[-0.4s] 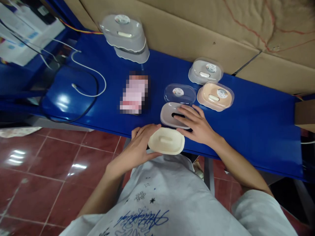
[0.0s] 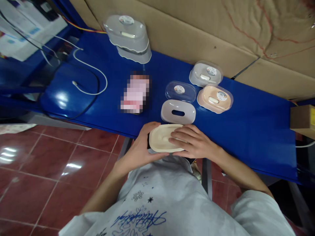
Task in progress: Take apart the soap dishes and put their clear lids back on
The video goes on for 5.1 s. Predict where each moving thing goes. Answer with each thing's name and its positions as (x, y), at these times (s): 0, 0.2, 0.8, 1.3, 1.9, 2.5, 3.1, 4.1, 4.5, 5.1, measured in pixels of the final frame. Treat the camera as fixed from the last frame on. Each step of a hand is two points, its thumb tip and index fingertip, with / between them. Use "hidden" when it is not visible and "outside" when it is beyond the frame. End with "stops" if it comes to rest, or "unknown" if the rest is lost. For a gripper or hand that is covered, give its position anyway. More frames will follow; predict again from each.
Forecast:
clear lid with sticker: (181, 91) (181, 91) (181, 91) (181, 91) (179, 94) (167, 131) (170, 123) (173, 80) stops
mauve-grey slotted soap tray: (178, 112) (178, 112) (178, 111) (169, 126) (164, 129) (167, 133) (170, 126) (172, 84) stops
cream soap dish base: (166, 138) (167, 142) (159, 139) (170, 126) (165, 129) hidden hidden hidden hidden hidden
clear lid with sticker: (216, 98) (216, 98) (216, 98) (216, 98) (216, 98) (216, 98) (216, 98) (215, 97) (184, 125) (204, 98)
peach slotted soap tray: (215, 100) (215, 100) (215, 100) (215, 100) (215, 100) (215, 100) (215, 100) (213, 100) (184, 128) (177, 131)
left hand: (168, 155)/(160, 125) (154, 144)/(146, 121) (143, 135)/(151, 126) (153, 122)/(162, 118) (149, 124)/(156, 120) (149, 123)/(162, 123) (154, 119)/(163, 117) (163, 130)/(169, 123) (166, 116)/(179, 117) (162, 119)/(173, 119)
right hand: (174, 156)/(168, 142) (176, 156)/(167, 151) (183, 126)/(177, 118) (179, 141)/(169, 135) (181, 115)/(180, 99) (176, 146)/(168, 130) (175, 142)/(174, 124) (208, 108)/(218, 85) (185, 142)/(185, 115) (200, 110)/(203, 93)

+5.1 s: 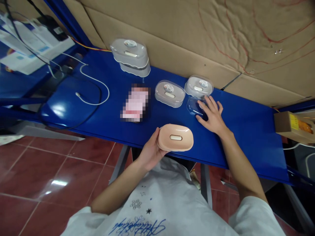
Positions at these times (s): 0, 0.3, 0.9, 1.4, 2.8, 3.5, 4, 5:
clear lid with sticker: (199, 107) (201, 105) (201, 105) (201, 105) (201, 105) (200, 105) (193, 113) (179, 125)
peach slotted soap tray: (176, 138) (177, 134) (191, 120) (192, 118) (181, 132) (180, 132) (180, 132) (178, 127)
cream soap dish base: (176, 138) (176, 136) (176, 144) (180, 139) (180, 134) (179, 133) (180, 133) hidden
left hand: (161, 127)/(171, 127) (161, 124)/(173, 125) (165, 134)/(165, 126) (176, 138)/(174, 124) (166, 126)/(174, 125) (167, 125)/(170, 120) (169, 128)/(173, 120) (165, 122)/(168, 115)
right hand: (196, 117)/(197, 102) (179, 152)/(173, 131) (189, 132)/(187, 117) (188, 141)/(186, 127) (184, 145)/(179, 141) (197, 118)/(199, 104) (193, 125)/(194, 109) (182, 143)/(181, 125)

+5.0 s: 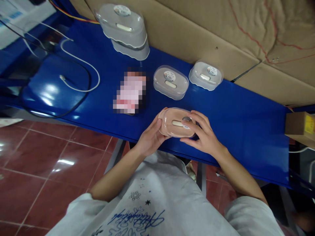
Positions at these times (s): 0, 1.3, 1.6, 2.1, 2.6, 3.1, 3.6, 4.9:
clear lid with sticker: (178, 121) (190, 105) (192, 105) (205, 82) stops
peach slotted soap tray: (177, 124) (188, 108) (191, 107) (204, 85) stops
clear lid with sticker: (206, 74) (205, 74) (222, 100) (202, 125) (173, 128) (188, 105) stops
grey slotted soap tray: (205, 77) (203, 77) (220, 103) (201, 127) (171, 133) (173, 136) (184, 125) (188, 119)
cream soap dish base: hidden hidden hidden hidden hidden (174, 135) (170, 142) (159, 138)
left hand: (162, 117)/(167, 108) (176, 140)/(183, 126) (183, 131)/(189, 121) (190, 123)/(190, 100) (165, 145)/(157, 114) (165, 150)/(165, 120) (161, 154)/(161, 125) (144, 131)/(152, 123)
right hand: (180, 140)/(181, 122) (207, 90)/(211, 76) (216, 112)/(225, 102) (198, 139)/(204, 126) (181, 137)/(182, 124) (178, 144)/(176, 123) (182, 140)/(180, 125) (188, 134)/(181, 126)

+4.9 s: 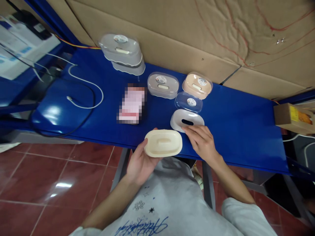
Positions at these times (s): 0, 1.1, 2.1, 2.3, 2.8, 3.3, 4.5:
clear lid with sticker: (189, 102) (189, 102) (175, 112) (171, 121) (169, 127) (172, 129) (177, 129)
grey slotted soap tray: (187, 121) (164, 132) (169, 129) (169, 130) (168, 131) (171, 133) (176, 131)
cream soap dish base: (163, 143) (165, 132) (170, 129) (171, 129) hidden hidden hidden
left hand: (148, 138)/(154, 129) (149, 128)/(158, 123) (155, 124)/(162, 119) (155, 123)/(165, 119) (158, 127)/(163, 121) (154, 123)/(162, 116) (177, 137)/(171, 121)
right hand: (189, 136)/(181, 128) (177, 145)/(166, 140) (185, 123)/(183, 113) (183, 132)/(179, 122) (179, 141)/(175, 134) (178, 143)/(176, 128) (181, 141)/(183, 127)

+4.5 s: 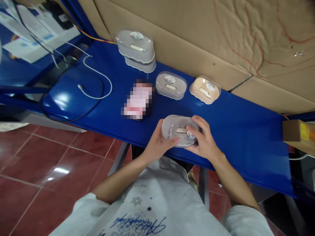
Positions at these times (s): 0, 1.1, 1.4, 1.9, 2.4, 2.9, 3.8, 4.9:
clear lid with sticker: (171, 84) (176, 127) (177, 120) (176, 96) stops
mauve-grey slotted soap tray: (171, 87) (176, 131) (170, 137) (166, 140) (173, 131) (182, 117) (184, 118) (169, 134)
cream soap dish base: hidden hidden (169, 137) (166, 139) (164, 146) (165, 140) (165, 141) (169, 133)
clear lid with sticker: (180, 130) (210, 109) stops
grey slotted soap tray: (179, 132) (209, 112) stops
left hand: (179, 138)/(174, 122) (173, 141)/(178, 114) (164, 151)/(161, 121) (162, 154)/(159, 125) (160, 153)/(159, 127) (152, 130)/(148, 110) (156, 150)/(162, 131) (159, 135)/(158, 122)
right hand: (182, 143)/(186, 129) (179, 143)/(174, 130) (185, 136)/(182, 124) (173, 156)/(167, 135) (176, 143)/(171, 134) (183, 130)/(179, 121) (179, 141)/(174, 130) (183, 117)/(180, 103)

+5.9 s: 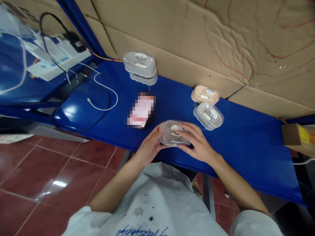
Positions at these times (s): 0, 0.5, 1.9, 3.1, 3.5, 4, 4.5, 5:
clear lid with sticker: (175, 132) (177, 130) (178, 106) stops
mauve-grey slotted soap tray: (174, 134) (177, 134) (177, 109) stops
clear lid with sticker: (209, 115) (209, 115) (209, 115) (203, 122) stops
grey slotted soap tray: (208, 117) (208, 117) (208, 117) (180, 147) (183, 145) (185, 144) (199, 129) (201, 130)
cream soap dish base: hidden hidden hidden (180, 145) (183, 145) (181, 154) (174, 148) (185, 144)
left hand: (163, 128)/(168, 123) (165, 126)/(168, 122) (172, 148)/(171, 133) (165, 138)/(172, 135) (168, 139)/(176, 137) (169, 142)/(176, 139) (159, 146)/(161, 137) (160, 148)/(161, 135)
right hand: (180, 146)/(176, 131) (178, 145)/(176, 127) (181, 120)/(186, 102) (200, 132)/(202, 120) (182, 160)/(179, 141) (191, 152)/(186, 140) (198, 141)/(197, 130) (182, 159)/(181, 154)

